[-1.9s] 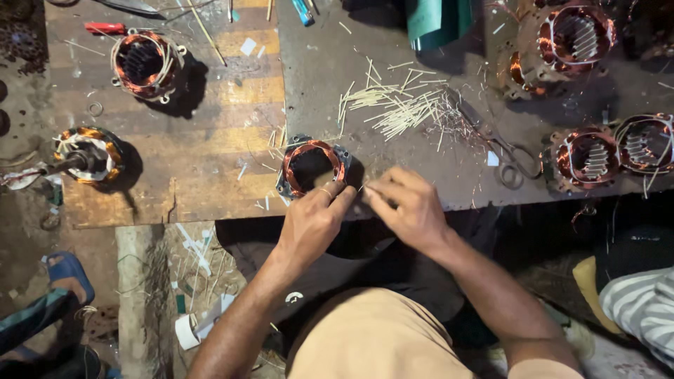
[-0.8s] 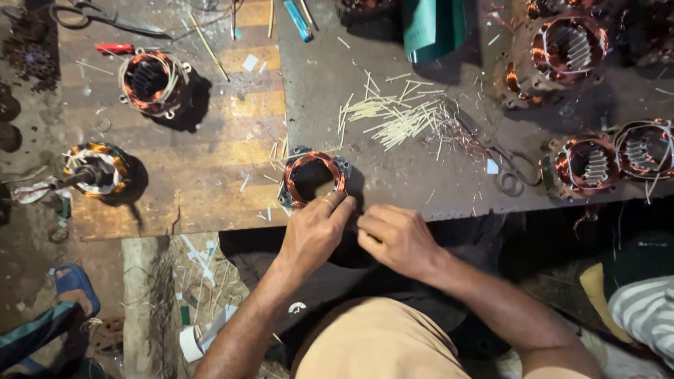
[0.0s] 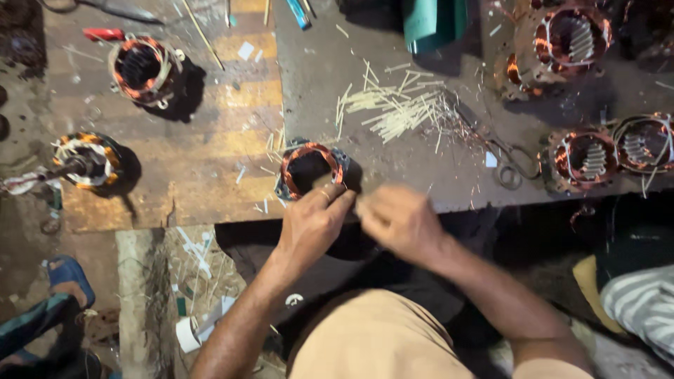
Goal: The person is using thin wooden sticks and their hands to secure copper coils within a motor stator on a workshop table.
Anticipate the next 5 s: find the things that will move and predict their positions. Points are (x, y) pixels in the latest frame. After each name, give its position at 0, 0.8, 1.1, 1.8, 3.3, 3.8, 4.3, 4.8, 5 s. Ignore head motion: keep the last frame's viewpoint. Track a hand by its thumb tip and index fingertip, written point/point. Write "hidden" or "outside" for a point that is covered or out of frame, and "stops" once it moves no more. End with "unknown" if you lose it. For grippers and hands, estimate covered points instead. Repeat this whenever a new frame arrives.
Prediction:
thin pale stick: hidden hidden hidden hidden hidden hidden hidden (434, 172) (441, 222)
left hand: (341, 206)/(350, 192) (344, 210)/(352, 198) (349, 208)/(354, 195) (346, 204)/(353, 193) (351, 202)/(356, 192) (364, 223)/(369, 214) (377, 268)/(386, 254) (377, 230)/(375, 223) (394, 239)/(392, 230)
right hand: (365, 214)/(373, 211) (369, 202)/(370, 195) (367, 221)/(375, 221) (372, 204)/(373, 197) (440, 166)/(444, 141) (429, 224)/(430, 221) (398, 112)/(401, 109) (432, 177)/(435, 150) (448, 225)/(467, 209)

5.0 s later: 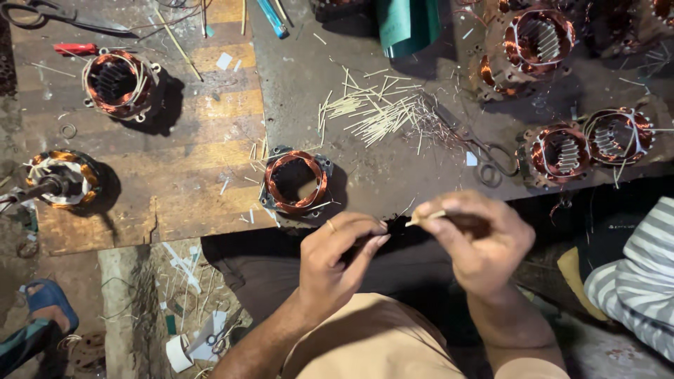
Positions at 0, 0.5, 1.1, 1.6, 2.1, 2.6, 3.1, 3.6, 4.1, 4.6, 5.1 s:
thin pale stick: (425, 218) (426, 240) (415, 239) (420, 239) (415, 242) (413, 231) (400, 227) (333, 218) (326, 210) (320, 208) (320, 215)
left hand: (381, 237)/(378, 229) (378, 239)/(377, 231) (382, 246)/(381, 237) (388, 250)/(382, 229) (387, 242)/(385, 230) (380, 237)/(375, 222) (390, 236)/(387, 212) (392, 293)/(398, 282) (333, 221)/(336, 211) (328, 228)/(334, 219) (330, 227)/(332, 219)
right hand: (432, 220)/(449, 203) (428, 239)/(450, 224) (421, 239)/(436, 223) (423, 239)/(439, 222) (419, 241)/(434, 226) (413, 234)/(430, 212) (395, 231)/(414, 196) (354, 232)/(346, 229) (366, 258)/(365, 252) (345, 239)/(348, 236) (378, 215)/(373, 216)

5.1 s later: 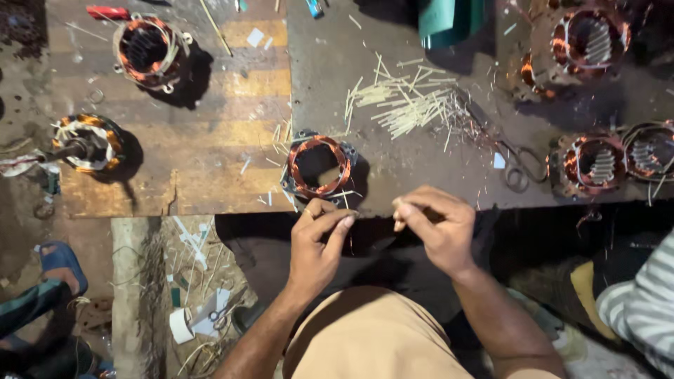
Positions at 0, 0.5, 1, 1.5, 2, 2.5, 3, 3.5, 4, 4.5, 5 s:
left hand: (349, 217)/(351, 209) (333, 231)/(336, 222) (321, 195)/(320, 186) (314, 217)/(314, 212) (294, 214)/(262, 187) (327, 228)/(282, 196) (323, 212)/(268, 170) (336, 233)/(328, 231) (370, 241)/(376, 240) (328, 230)/(295, 196) (343, 209)/(339, 200)
right hand: (400, 210)/(394, 210) (360, 153)/(351, 133) (363, 157)/(355, 139) (362, 158)/(354, 137) (379, 197)/(368, 179) (367, 202)/(364, 178) (363, 211)/(365, 189) (363, 206)/(365, 199) (425, 152)/(415, 147) (372, 173)/(364, 149) (412, 105)/(414, 103)

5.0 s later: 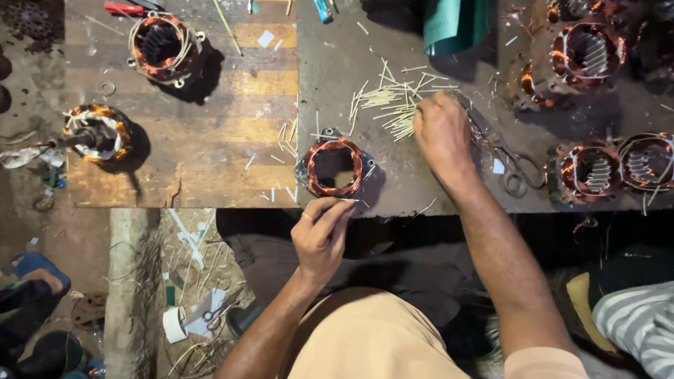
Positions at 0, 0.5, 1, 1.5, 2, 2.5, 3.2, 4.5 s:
thin pale stick: hidden (421, 170) (424, 227) (427, 231) (415, 223) (387, 211) (355, 197) (371, 184)
left hand: (349, 207)/(346, 197) (337, 227)/(333, 214) (391, 219)/(393, 207) (392, 222)/(392, 211) (381, 220)/(378, 205) (382, 222)/(384, 209) (336, 233)/(309, 202) (370, 194)/(371, 184)
right hand: (418, 109)/(420, 107) (426, 176)/(429, 150) (429, 225)/(451, 212) (430, 232)/(451, 222) (416, 224)/(430, 214) (375, 219)/(396, 183) (390, 162)/(380, 146) (408, 228)/(407, 224)

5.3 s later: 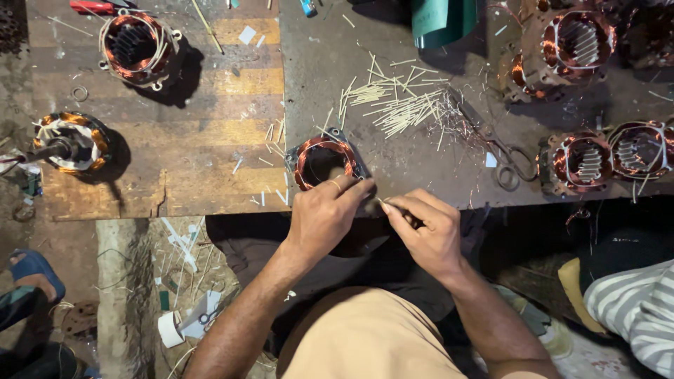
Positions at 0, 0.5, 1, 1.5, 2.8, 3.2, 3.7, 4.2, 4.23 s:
right hand: (387, 206)/(390, 198) (458, 174)/(465, 168) (384, 201)/(387, 193) (382, 199)/(385, 192) (387, 196)/(390, 192) (387, 205)/(393, 202) stops

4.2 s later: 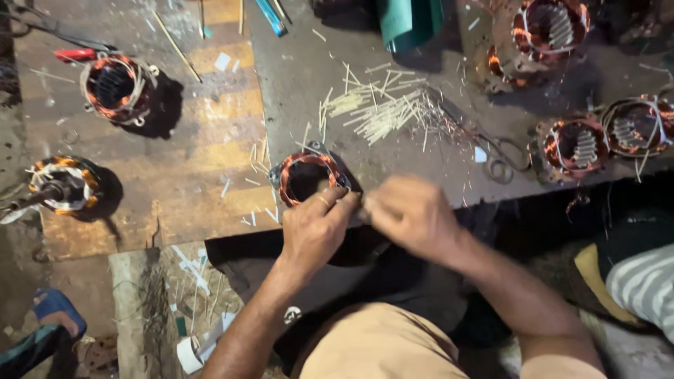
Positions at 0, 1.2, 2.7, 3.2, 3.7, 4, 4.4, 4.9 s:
copper-wound stator with dark frame: (309, 181) (308, 183) (307, 193) (305, 188) (298, 191) stops
left hand: (348, 204)/(354, 195) (353, 205)/(355, 192) (351, 212)/(356, 204) (333, 257)/(329, 247) (301, 222)/(287, 207) (311, 265)/(310, 256) (296, 315)/(287, 310) (321, 215)/(316, 208)
right hand: (371, 214)/(375, 211) (376, 209)/(375, 200) (406, 183)/(408, 179) (361, 191)/(354, 174) (355, 203)/(352, 191) (360, 183)/(361, 166) (382, 104)/(384, 96) (398, 109)/(402, 98)

